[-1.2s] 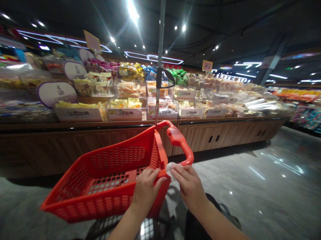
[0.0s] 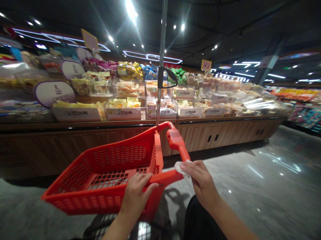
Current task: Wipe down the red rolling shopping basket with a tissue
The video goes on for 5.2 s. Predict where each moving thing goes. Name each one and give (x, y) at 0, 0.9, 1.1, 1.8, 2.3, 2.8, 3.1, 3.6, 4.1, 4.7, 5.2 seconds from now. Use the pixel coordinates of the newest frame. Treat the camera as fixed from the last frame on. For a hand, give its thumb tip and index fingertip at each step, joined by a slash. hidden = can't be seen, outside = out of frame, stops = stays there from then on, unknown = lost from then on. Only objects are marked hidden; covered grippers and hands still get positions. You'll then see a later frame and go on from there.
red rolling shopping basket: (119, 175) (124, 171) (123, 171) (127, 171) (126, 172) (126, 172) (127, 172) (128, 173) (135, 170) (137, 170) (134, 173)
white tissue: (180, 168) (186, 166) (183, 186) (183, 160) (172, 161) (173, 164) (175, 162) (181, 165) (175, 175) (175, 176) (164, 179)
left hand: (156, 183)/(153, 177) (147, 189)/(145, 179) (156, 194)/(153, 173) (169, 187)/(167, 180) (168, 189)/(166, 181) (168, 190)/(166, 182) (168, 192)/(165, 185) (163, 199)/(161, 190) (149, 205)/(151, 191) (131, 212)/(137, 193) (167, 221)/(166, 193)
right hand: (191, 173)/(180, 166) (192, 177)/(188, 165) (189, 195)/(187, 186) (191, 170)/(183, 161) (182, 167)/(171, 168) (182, 170)/(173, 171) (185, 167)/(174, 165) (191, 178)/(184, 169) (186, 188)/(176, 179) (186, 188)/(177, 178) (172, 194)/(160, 184)

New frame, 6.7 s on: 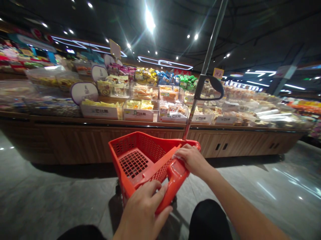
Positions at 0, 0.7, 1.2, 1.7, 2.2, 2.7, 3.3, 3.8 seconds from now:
white tissue: (175, 157) (180, 156) (167, 177) (178, 174) (179, 173) (174, 176) (183, 154) (182, 157)
left hand: (166, 205)/(170, 188) (162, 208)/(165, 189) (159, 202)/(163, 184) (162, 191)/(163, 183) (160, 192)/(162, 184) (160, 193)/(161, 184) (156, 196)/(158, 184) (153, 197)/(154, 186)
right hand: (180, 160)/(172, 162) (185, 158)/(176, 154) (178, 185)/(167, 177) (187, 183)/(184, 172) (186, 183)/(185, 170) (184, 178)/(179, 170) (185, 154)/(180, 154) (184, 159)/(180, 159)

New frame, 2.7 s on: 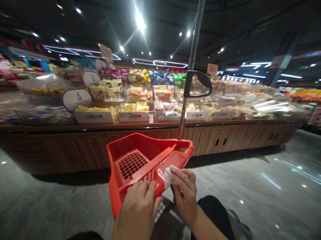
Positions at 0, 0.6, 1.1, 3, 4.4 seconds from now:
red rolling shopping basket: (143, 167) (141, 167) (139, 169) (136, 166) (131, 167)
white tissue: (168, 177) (178, 153) (176, 157) (178, 160) hidden
left hand: (154, 195)/(155, 186) (150, 198)/(151, 186) (147, 199)/(148, 189) (138, 197)/(128, 177) (155, 187)/(147, 171)
right hand: (178, 177)/(172, 170) (179, 154)/(175, 154) (178, 158)/(174, 159) (184, 168)/(176, 160) (165, 166)/(168, 175)

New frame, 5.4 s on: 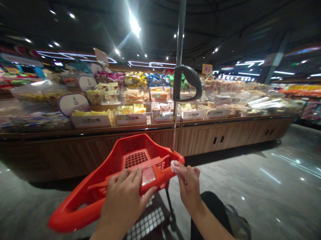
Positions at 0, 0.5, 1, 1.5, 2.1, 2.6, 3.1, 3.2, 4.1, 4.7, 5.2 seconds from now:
red rolling shopping basket: (131, 167) (133, 169) (133, 169) (134, 171) (141, 166) (142, 167) (141, 169) (142, 169) (145, 173) (148, 174) (155, 171)
white tissue: (175, 165) (170, 174) (177, 165) (175, 172) (174, 176) (172, 179) (174, 195) (177, 191) (177, 182) (178, 189) (173, 192)
left hand: (151, 186)/(143, 171) (145, 194)/(137, 174) (140, 198)/(135, 176) (136, 207)/(129, 179) (132, 200)/(130, 171) (132, 202)/(134, 176) (161, 194)/(162, 187) (164, 197)/(161, 187) (162, 219)/(159, 203) (160, 224)/(158, 204) (151, 223)/(151, 198)
right hand: (179, 173)/(173, 170) (179, 177)/(172, 176) (185, 167)/(181, 165) (183, 172)/(179, 173) (176, 171)/(172, 173) (178, 175)/(171, 176) (179, 212)/(173, 211) (182, 202)/(177, 203) (185, 190)/(179, 187) (187, 197)/(180, 197) (183, 200)/(176, 200)

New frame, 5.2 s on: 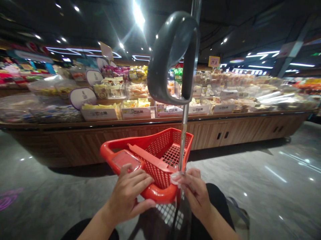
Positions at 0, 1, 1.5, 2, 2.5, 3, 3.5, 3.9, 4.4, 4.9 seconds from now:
red rolling shopping basket: (158, 159) (168, 157) (167, 157) (166, 157) (170, 157) (171, 156) (170, 153) stops
white tissue: (175, 178) (157, 179) (164, 169) (160, 169) (157, 169) (141, 163) (140, 164) (144, 156) (143, 148) (142, 151)
left hand: (154, 202)/(154, 182) (158, 188)/(154, 180) (150, 182)/(146, 182) (144, 180)/(139, 177) (138, 177)/(135, 173) (140, 176)/(138, 171) (139, 174)/(136, 171) stops
right hand: (183, 185)/(177, 185) (164, 190)/(157, 186) (167, 175)/(163, 173) (163, 173)/(157, 172) (160, 175)/(154, 174) (147, 164)/(142, 167) (145, 165)/(143, 168) (144, 151)/(143, 150) (146, 151)/(142, 153) (143, 155)/(139, 152)

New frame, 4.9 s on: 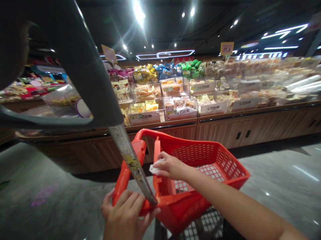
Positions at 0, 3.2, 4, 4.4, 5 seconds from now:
red rolling shopping basket: (190, 175) hidden hidden hidden (180, 181)
white tissue: (155, 169) (155, 140) (152, 146) (152, 149) (152, 158)
right hand: (156, 173)/(152, 170) (155, 144)/(154, 145) (154, 150)/(152, 151) (155, 150)/(153, 150) (154, 160)/(153, 162)

